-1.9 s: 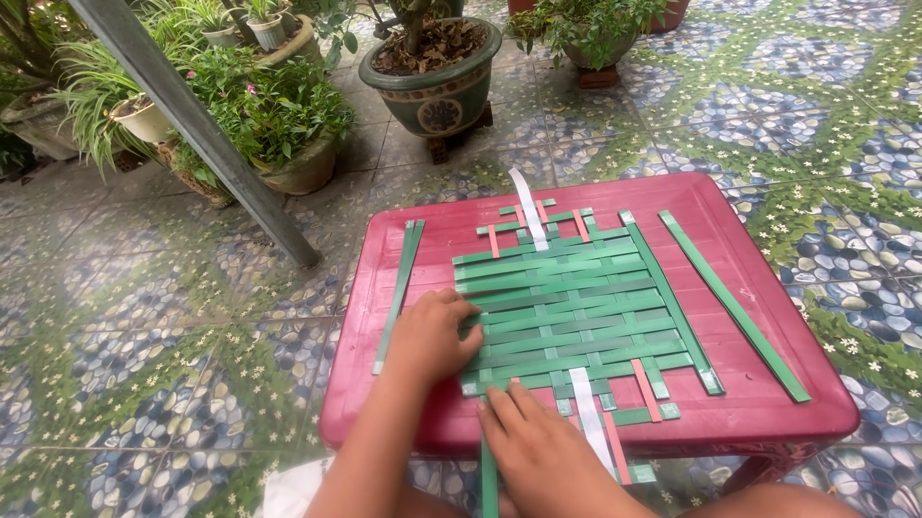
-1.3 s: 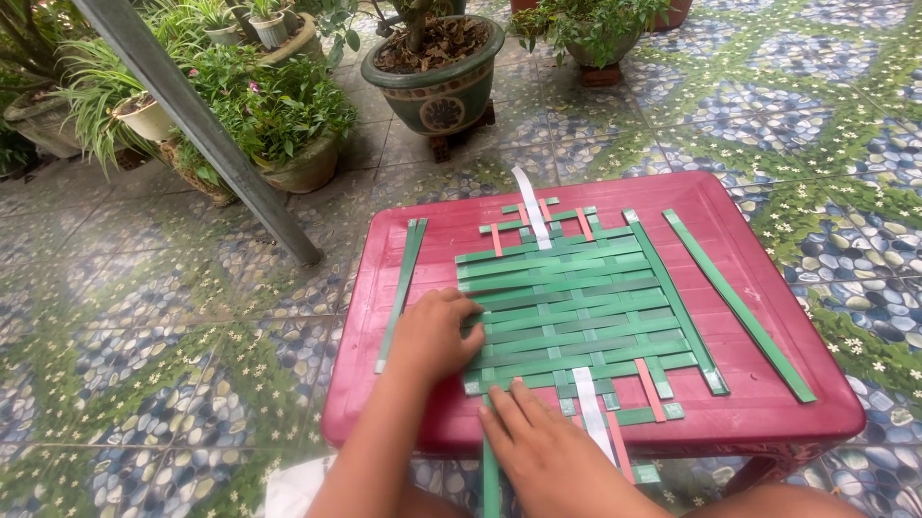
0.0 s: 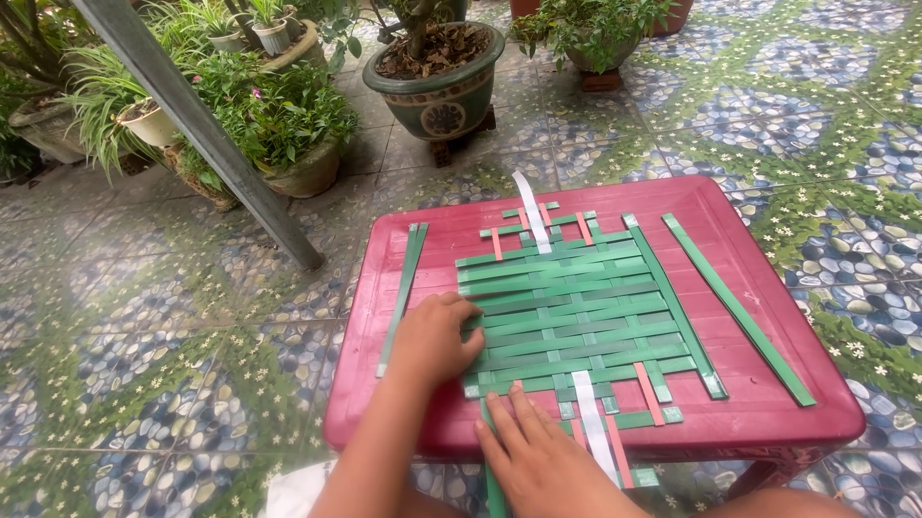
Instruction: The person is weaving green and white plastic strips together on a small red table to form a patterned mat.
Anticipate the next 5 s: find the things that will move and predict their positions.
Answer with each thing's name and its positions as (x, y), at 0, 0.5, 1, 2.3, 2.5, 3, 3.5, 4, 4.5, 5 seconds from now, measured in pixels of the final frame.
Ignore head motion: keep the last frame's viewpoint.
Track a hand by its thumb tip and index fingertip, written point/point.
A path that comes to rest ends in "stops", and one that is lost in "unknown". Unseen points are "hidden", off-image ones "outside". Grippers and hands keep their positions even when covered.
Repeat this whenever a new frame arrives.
left hand: (478, 330)/(476, 314) (460, 315)/(468, 312) (451, 306)/(464, 307) (453, 302)/(458, 315) (448, 303)/(456, 313) (445, 305)/(454, 314) (458, 303)/(461, 293) (470, 306)/(471, 296) stops

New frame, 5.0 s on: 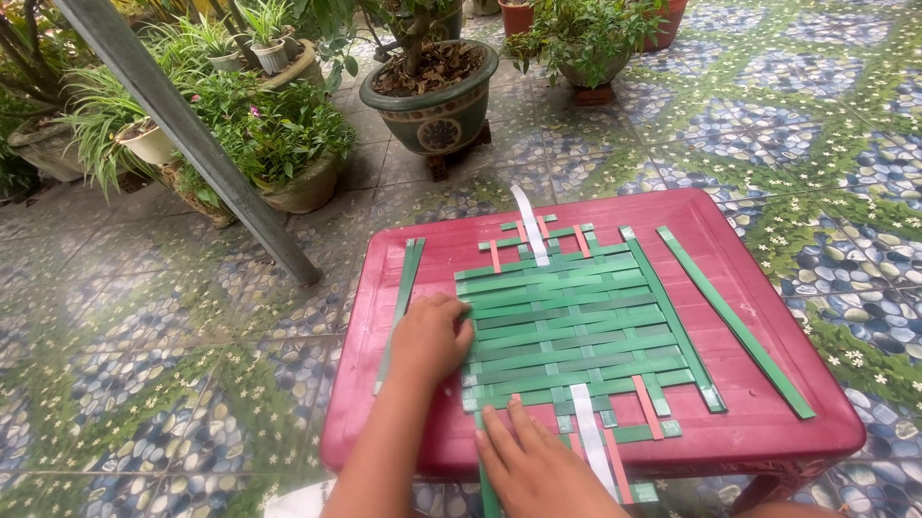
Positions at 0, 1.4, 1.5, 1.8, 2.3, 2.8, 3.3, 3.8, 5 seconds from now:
left hand: (467, 322)/(467, 310) (475, 322)/(453, 312) (475, 316)/(453, 313) (459, 298)/(450, 325) (461, 308)/(464, 309) stops
right hand: (501, 477)/(476, 434) (496, 477)/(475, 433) (496, 476)/(475, 433) (495, 478)/(475, 433) (495, 478)/(475, 433) (494, 479)/(473, 432) (492, 479)/(475, 431) (494, 476)/(470, 444) (488, 476)/(476, 454)

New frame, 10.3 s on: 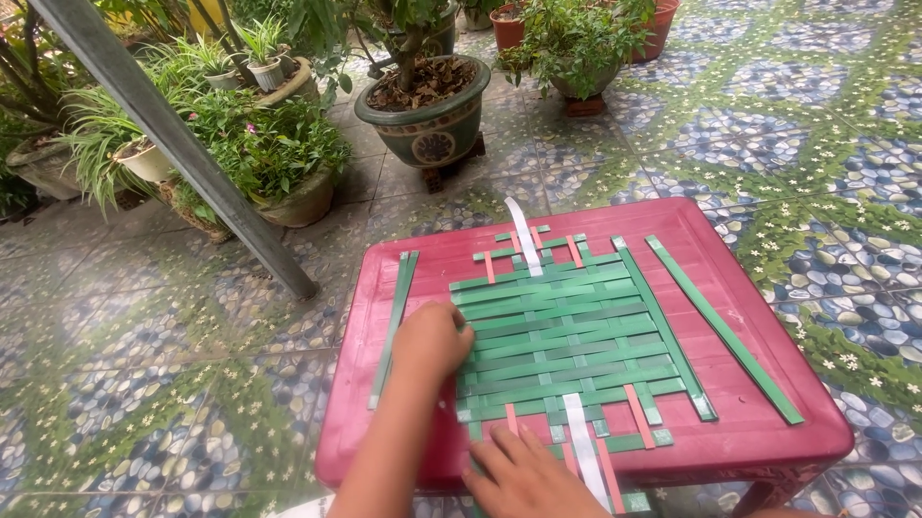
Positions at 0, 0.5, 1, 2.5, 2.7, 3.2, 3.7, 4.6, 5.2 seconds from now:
left hand: (465, 331)/(460, 330) (467, 333)/(457, 324) (464, 329)/(455, 320) (448, 310)/(459, 313) (448, 312)/(453, 317) (457, 312)/(452, 313) (454, 313)/(457, 312) (455, 315)/(450, 312) (450, 315)/(448, 310)

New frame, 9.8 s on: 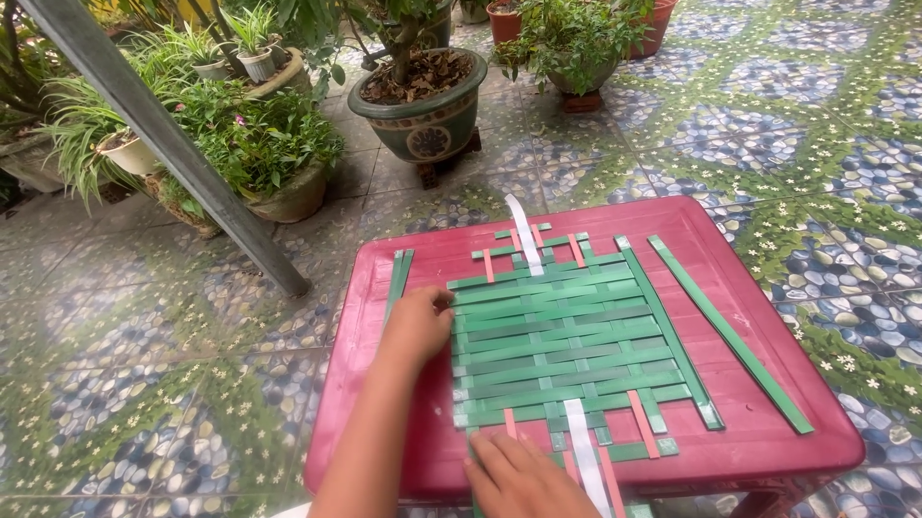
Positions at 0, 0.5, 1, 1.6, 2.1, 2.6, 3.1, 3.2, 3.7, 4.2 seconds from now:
left hand: (445, 311)/(452, 299) (445, 310)/(456, 302) (446, 313)/(451, 304) (445, 313)/(455, 300) (434, 312)/(445, 304) (428, 310)/(443, 305) (430, 306)/(440, 309) (436, 303)/(437, 311) (445, 306)/(444, 303) (435, 332)/(433, 306)
right hand: (487, 486)/(471, 459) (487, 487)/(475, 465) (490, 485)/(478, 461) (490, 484)/(477, 459) (492, 485)/(478, 459) (492, 488)/(478, 456) (493, 486)/(478, 455) (492, 486)/(478, 454) (493, 482)/(480, 455) (495, 335)/(486, 316)

